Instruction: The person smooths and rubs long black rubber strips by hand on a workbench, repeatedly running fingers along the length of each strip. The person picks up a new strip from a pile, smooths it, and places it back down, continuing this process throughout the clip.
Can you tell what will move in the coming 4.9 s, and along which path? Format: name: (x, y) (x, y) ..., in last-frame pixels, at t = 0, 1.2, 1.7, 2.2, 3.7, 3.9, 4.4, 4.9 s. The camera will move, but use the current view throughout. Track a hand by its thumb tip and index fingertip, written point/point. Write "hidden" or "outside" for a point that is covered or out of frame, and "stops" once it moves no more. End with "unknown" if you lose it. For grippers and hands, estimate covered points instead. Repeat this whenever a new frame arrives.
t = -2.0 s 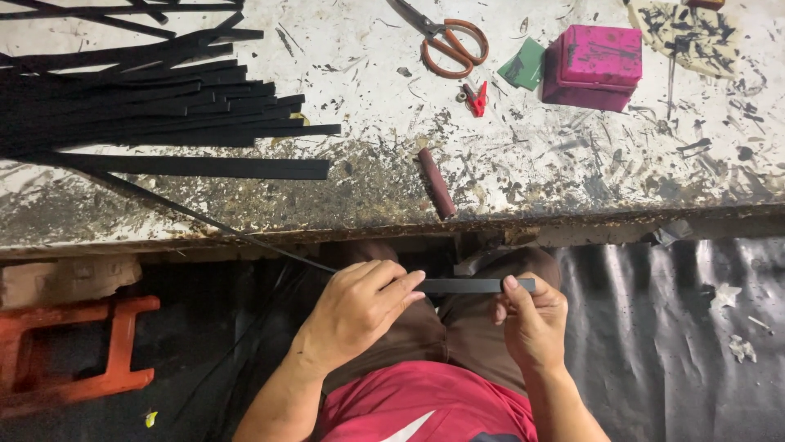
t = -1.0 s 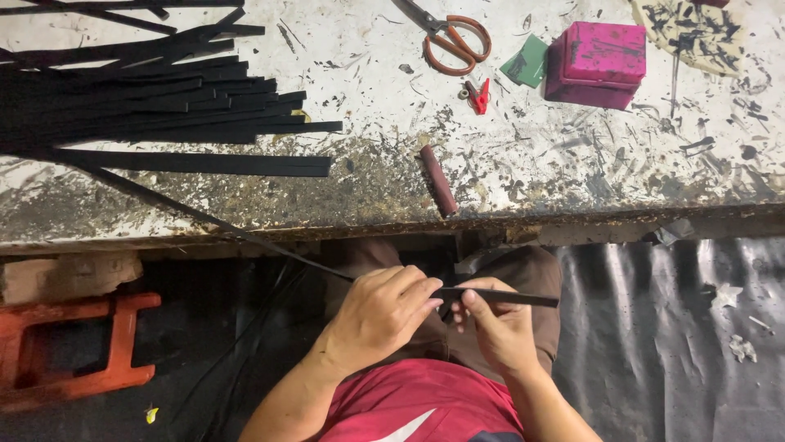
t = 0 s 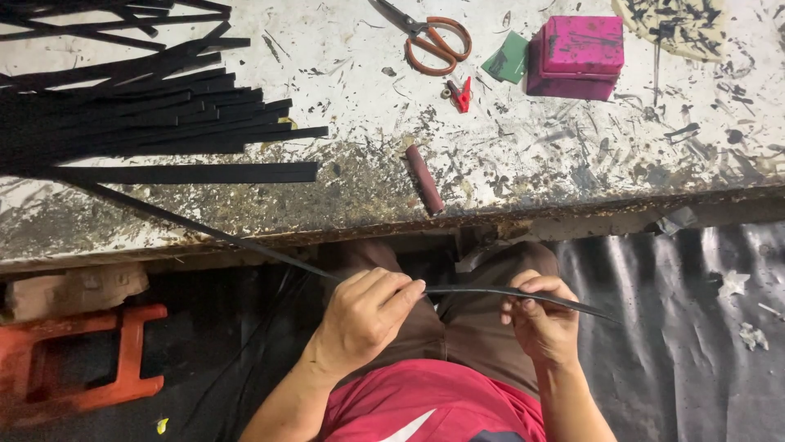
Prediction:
long black rubber strip: (316, 271) (312, 308) (310, 317) (298, 326) (306, 285) (313, 286) (392, 370) (406, 376)
left hand: (414, 285)/(418, 286) (435, 294)/(435, 308) (432, 298)/(421, 322) (423, 308)/(425, 315) (440, 313)/(441, 302) (434, 313)/(434, 311) (471, 285)/(446, 287) (506, 302)/(466, 325)
right hand: (525, 304)/(525, 293) (491, 270)/(482, 290) (479, 262)/(471, 277) (475, 263)/(461, 260) (392, 324)/(385, 320) (396, 327)/(390, 327) (348, 415)/(334, 426) (342, 416)/(325, 434)

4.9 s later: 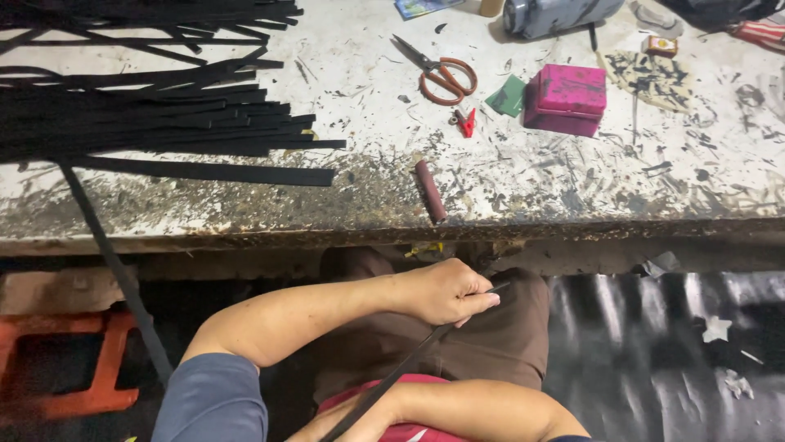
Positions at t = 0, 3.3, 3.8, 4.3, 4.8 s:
long black rubber strip: (400, 370) (404, 327) (378, 310) (372, 283) (374, 298)
maroon sandpaper roll: (429, 192) (429, 192) (429, 192) (433, 174) (466, 211)
left hand: (497, 301)/(459, 321) (405, 216)/(432, 229) (403, 210)/(416, 219) (403, 173)/(408, 195) (422, 186)/(422, 208)
right hand: (334, 409)/(316, 427) outside (441, 245)/(438, 237) (428, 186)/(436, 176) (461, 218)/(468, 201)

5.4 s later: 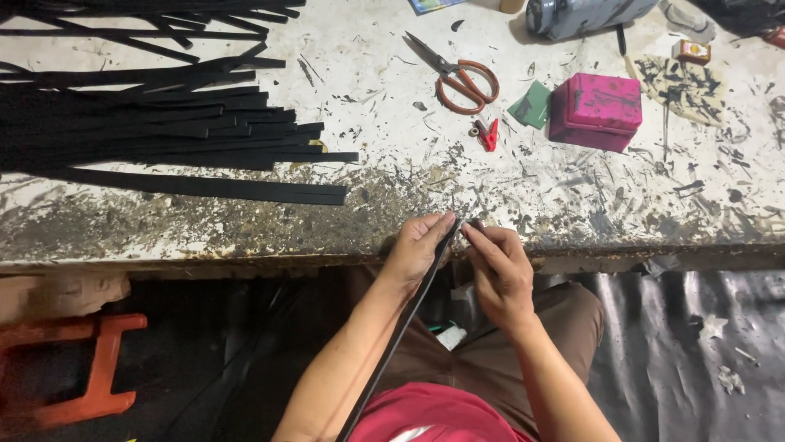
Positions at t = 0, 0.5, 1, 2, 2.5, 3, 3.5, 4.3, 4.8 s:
long black rubber strip: (400, 330) (429, 341) (434, 365) (430, 375) (427, 373) (431, 368) (434, 367) (418, 351) (416, 341)
maroon sandpaper roll: (476, 232) (446, 279) (460, 304) (462, 297) (445, 305) (456, 280) (462, 276) (491, 229) (458, 285)
left hand: (453, 214)/(454, 236) (459, 233)/(459, 255) (455, 267)/(445, 293) (444, 280)/(437, 309) (439, 275)/(437, 302) (443, 264)/(443, 291) (447, 264)/(447, 292) (465, 253)/(467, 276) (462, 243)/(465, 266)
right hand: (472, 248)/(467, 227) (460, 287)/(442, 274) (474, 311)/(455, 296) (470, 308)/(456, 294) (460, 307)/(447, 297) (467, 292)/(451, 282) (470, 298)/(452, 284) (475, 237)/(482, 207) (473, 291)/(456, 272)

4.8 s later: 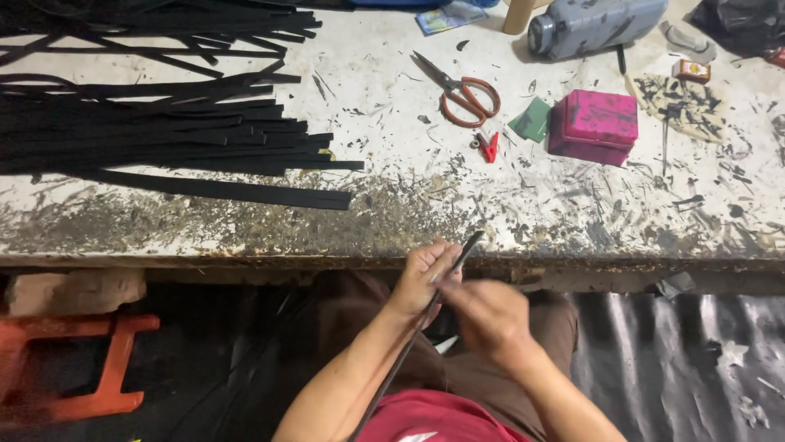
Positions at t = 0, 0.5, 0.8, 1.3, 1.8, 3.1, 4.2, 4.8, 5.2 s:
long black rubber strip: (411, 339) (413, 321) (410, 329) (410, 335) (406, 341) (404, 353) (414, 345) (410, 349) (409, 351)
maroon sandpaper roll: (449, 282) (443, 279) (460, 257) (444, 278) (438, 290) (430, 318) (437, 317) (467, 276) (436, 319)
left hand: (458, 245)/(460, 268) (455, 231)/(457, 249) (457, 233)/(459, 252) (458, 238)/(461, 255) (453, 250)/(456, 270) (456, 262)/(451, 284) (467, 242)/(468, 264) (461, 246)/(465, 262) (460, 255)/(458, 277)
right hand: (465, 289)/(449, 271) (459, 289)/(443, 272) (469, 273)/(453, 260) (463, 285)/(447, 268) (456, 300)/(442, 288) (444, 326)/(429, 312) (464, 326)/(440, 310) (462, 307)/(445, 294) (448, 335)/(430, 320)

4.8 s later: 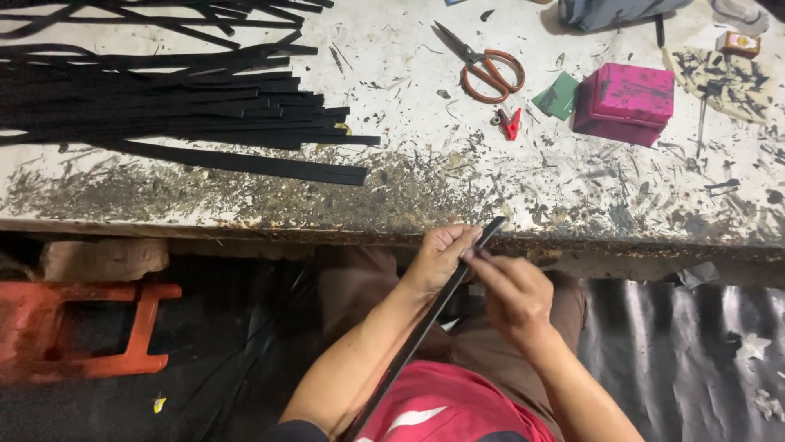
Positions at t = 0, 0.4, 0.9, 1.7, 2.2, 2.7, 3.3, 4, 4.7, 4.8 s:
maroon sandpaper roll: (483, 257) (450, 299) (462, 291) (463, 280) (488, 258) (472, 272) (446, 302) (443, 310) (444, 315) (438, 326)
left hand: (478, 227)/(481, 244) (476, 236)/(473, 259) (477, 242)/(479, 259) (477, 246)/(470, 267) stops
right hand: (477, 288)/(460, 274) (461, 315)/(443, 299) (467, 310)/(451, 303) (456, 304)/(453, 285) (482, 289)/(465, 268) (456, 300)/(449, 285) (453, 327)/(435, 315) (464, 315)/(442, 306) (452, 333)/(437, 318) (434, 334)/(436, 315)

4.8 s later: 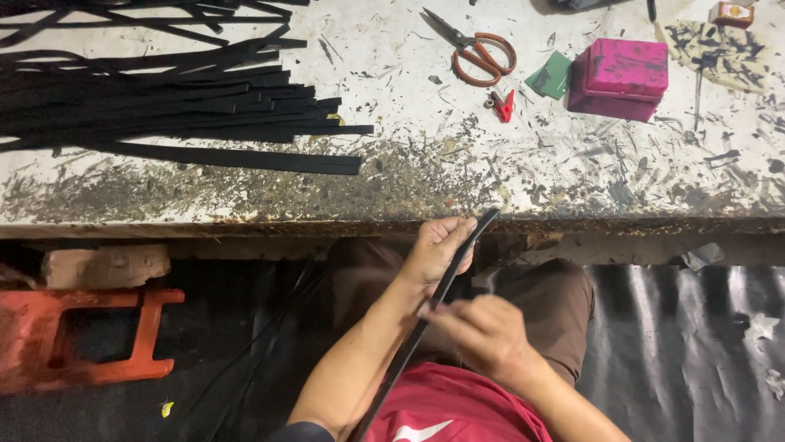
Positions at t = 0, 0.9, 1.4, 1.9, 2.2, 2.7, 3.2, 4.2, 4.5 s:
long black rubber strip: (422, 322) (422, 320) (417, 322) (419, 320) (422, 320) (430, 302) (437, 293) (437, 310) (430, 315)
maroon sandpaper roll: (438, 309) (474, 256) (431, 312) (432, 315) (484, 236) (479, 234) (499, 199) (491, 243) (484, 251)
left hand: (474, 223)/(470, 245) (475, 221)/(474, 242) (473, 216)/(475, 236) (474, 207)/(476, 225) (483, 207)/(486, 223) (461, 217)/(470, 232) (457, 240)/(462, 262) (465, 244)/(467, 266) (461, 251)/(462, 272)
right hand: (435, 317)/(435, 298) (466, 291)/(452, 270) (429, 325)/(427, 303) (447, 322)/(424, 307) (465, 252)/(473, 225) (462, 240)/(469, 207) (484, 204)/(488, 174) (481, 271)/(467, 254) (476, 276)/(463, 259)

